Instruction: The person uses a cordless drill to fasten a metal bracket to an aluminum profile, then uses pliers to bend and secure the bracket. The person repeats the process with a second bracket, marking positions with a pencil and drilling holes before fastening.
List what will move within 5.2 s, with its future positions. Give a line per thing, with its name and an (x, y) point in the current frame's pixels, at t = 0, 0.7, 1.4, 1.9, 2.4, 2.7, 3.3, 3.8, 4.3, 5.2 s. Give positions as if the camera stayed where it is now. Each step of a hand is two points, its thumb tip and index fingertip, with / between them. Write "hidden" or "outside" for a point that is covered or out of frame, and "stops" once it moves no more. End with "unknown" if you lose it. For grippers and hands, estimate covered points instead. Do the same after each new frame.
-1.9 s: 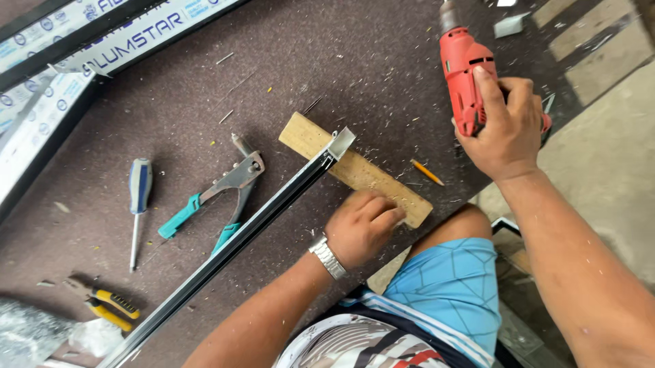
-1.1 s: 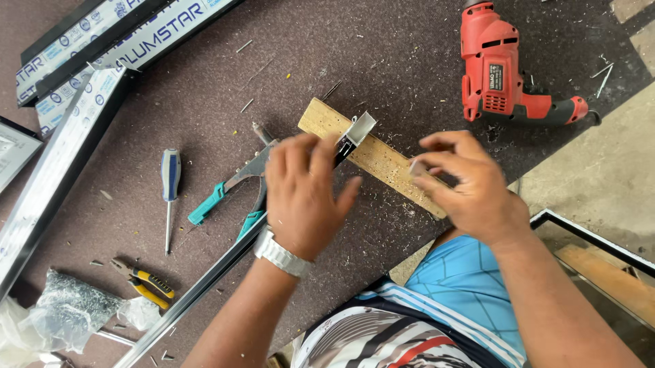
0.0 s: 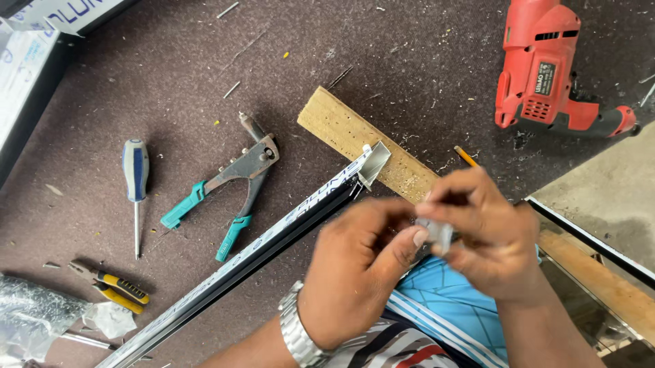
small metal angle bracket: (435, 233) (423, 176) (384, 158) (377, 166) (374, 167) (373, 168) (374, 165) (375, 168) (374, 159) (361, 151)
long black aluminum profile: (246, 263) (246, 263) (216, 278) (211, 292) (207, 294) (205, 292) (203, 294) (203, 295) (192, 303) (210, 277)
left hand: (415, 238)/(406, 221) (390, 232)/(383, 195) (368, 195)/(367, 171) (355, 205)/(369, 167) (355, 205)/(369, 169) (355, 204)/(368, 170) (356, 203)/(368, 165) (358, 201)/(367, 167) (356, 189)/(365, 164) (349, 180)/(355, 162)
right hand: (437, 249)/(427, 209) (419, 192)/(423, 163) (397, 169)/(382, 144) (386, 173)/(374, 151) (383, 174)/(369, 153) (383, 174)/(368, 154) (389, 181)/(371, 148) (384, 173)/(365, 149) (472, 202)/(469, 182) (465, 178)/(481, 152)

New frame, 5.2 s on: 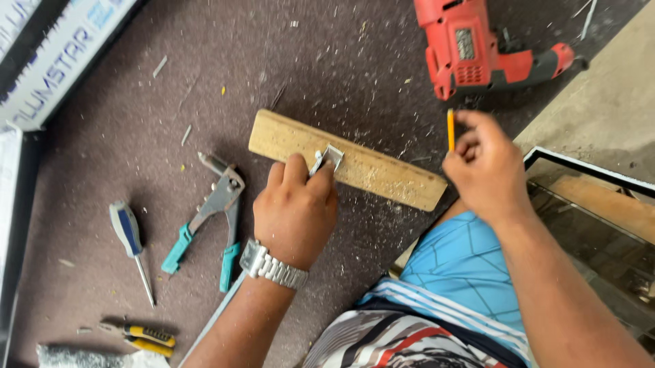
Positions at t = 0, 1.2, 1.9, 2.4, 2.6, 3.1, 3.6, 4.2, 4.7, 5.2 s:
red electric drill: (466, 46) (466, 46) (466, 46) (466, 46) (466, 46) (466, 46) (466, 46) (466, 46) (466, 46) (457, 17)
small metal angle bracket: (334, 156) (340, 155) (341, 153) (340, 153) (340, 155) (341, 155) (340, 156) (360, 134) (395, 132) (395, 132)
long black aluminum profile: (220, 312) (222, 328) (230, 319) (230, 320) (231, 315) (233, 313) (233, 315) (221, 328) (216, 338) (234, 313)
short yellow pencil: (450, 131) (409, 173) (391, 166) (383, 165) (402, 166) (376, 165) (395, 160) (401, 140) (406, 123) (406, 123)
left hand: (331, 187)/(331, 168) (372, 195)/(365, 188) (377, 193)/(368, 186) (376, 194)/(367, 188) (373, 195)/(365, 189) (373, 195)/(365, 190) (367, 195)/(362, 189) (352, 170)/(344, 144) (352, 164)/(334, 150) (378, 145)/(343, 133)
right hand: (450, 153)/(458, 124) (410, 177)/(409, 166) (396, 171)/(389, 158) (389, 172)/(382, 160) (403, 169)/(397, 160) (392, 180)/(383, 167) (397, 158)/(390, 153) (389, 137)/(375, 117) (451, 116)/(444, 61) (471, 78)/outside

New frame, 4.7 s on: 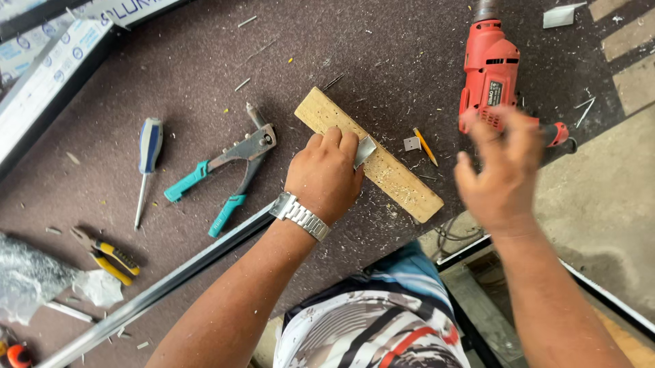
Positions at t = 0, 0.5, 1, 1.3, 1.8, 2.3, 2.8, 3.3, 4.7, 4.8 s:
red electric drill: (491, 82) (489, 76) (556, 165) (550, 198) (532, 185) (539, 182) (526, 179) (495, 147) (548, 129) (600, 124)
long black aluminum profile: (184, 274) (209, 258) (234, 249) (240, 249) (249, 248) (250, 246) stops
left hand: (360, 166)/(351, 147) (389, 157)/(363, 137) (439, 167)/(381, 136) (449, 181)/(391, 142) (445, 179)/(400, 146) (443, 177)/(401, 148) (441, 178)/(399, 148) (401, 160)/(393, 143) stops
right hand: (455, 157)/(467, 107) (479, 134)/(516, 41) (609, 230)/(576, 119) (615, 263)/(563, 150) (609, 255)/(555, 142) (608, 251)/(564, 144) (592, 246)/(542, 138) (558, 196)/(508, 108) (634, 169)/(557, 86) outside/(599, 80)

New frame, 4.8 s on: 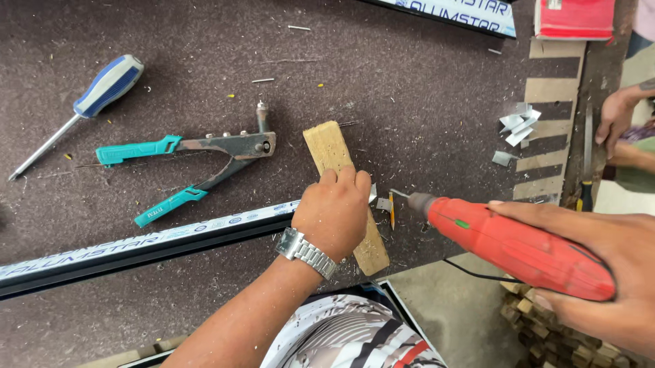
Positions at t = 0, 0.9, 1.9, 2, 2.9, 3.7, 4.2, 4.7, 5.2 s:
red electric drill: (514, 247) (480, 261) (468, 261) (467, 262) (465, 261) (455, 248) (450, 243) (452, 240) (445, 221)
long black aluminum profile: (169, 241) (154, 242) (165, 244) (165, 245) (173, 243) stops
left hand: (356, 206)/(357, 193) (352, 213)/(356, 199) (391, 242)/(359, 210) (392, 242)/(360, 211) (391, 240)/(363, 209) (361, 211)/(369, 197) stops
right hand: (546, 294)/(510, 213) (495, 310)/(474, 225) (488, 311)/(459, 218) (489, 313)/(462, 221) (484, 303)/(458, 219) (501, 296)/(449, 210) (503, 290)/(446, 210) (509, 286)/(440, 213) (503, 292)/(430, 225)

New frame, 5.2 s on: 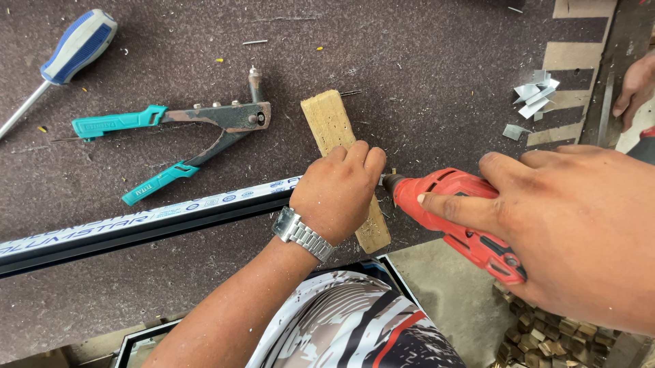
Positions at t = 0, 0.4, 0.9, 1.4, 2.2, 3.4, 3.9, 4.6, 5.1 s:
red electric drill: (450, 199) (453, 211) (502, 176) (437, 160) (470, 200) stops
long black aluminum profile: (169, 219) (172, 218) (85, 237) outside outside (89, 230) stops
yellow-handled pliers: hidden hidden outside outside outside (407, 173) (400, 165) (395, 167) (403, 166)
left hand: (361, 186)/(369, 171) (361, 185)/(369, 168) (373, 184)/(382, 161) (314, 145)/(301, 128) outside (322, 174)/(311, 147) (328, 178)/(319, 152) (333, 182)/(323, 158) (332, 182)/(324, 157)
right hand: (506, 271)/(434, 202) (497, 272)/(428, 198) (501, 218)/(510, 145) (408, 163)/(437, 110) (313, 252)/(326, 219) (419, 169)/(419, 150) (417, 156)/(418, 151) (431, 150)/(403, 164) (438, 161)/(421, 147)

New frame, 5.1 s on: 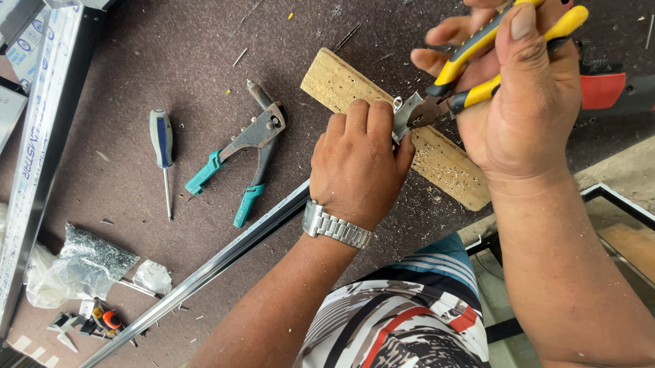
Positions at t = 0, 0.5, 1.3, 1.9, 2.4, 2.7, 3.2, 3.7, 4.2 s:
long black aluminum profile: (235, 250) (238, 248) (236, 250) (237, 248) (245, 237) (246, 237) (276, 211) (236, 253) (244, 259)
yellow-handled pliers: (476, 77) (471, 73) (430, 76) (475, 79) (590, 102) (372, 73) outside outside outside
metal file with black and yellow handle: hidden hidden hidden hidden hidden hidden hidden outside (580, 131)
left hand: (409, 137)/(384, 116) (411, 137)/(384, 116) (414, 136)/(391, 115) (413, 142)/(394, 111) (395, 141)/(403, 113) (387, 145)/(390, 134) (381, 150)/(382, 136) (396, 152)/(388, 115) (371, 193)/(353, 171)
right hand: (520, 40)/(485, 35) (507, 39)/(480, 38) (451, 13)/(437, 51) (520, 57)/(502, 79) (626, 34)/(616, 22) (362, 79)/(339, 40) (331, 20)/outside outside outside

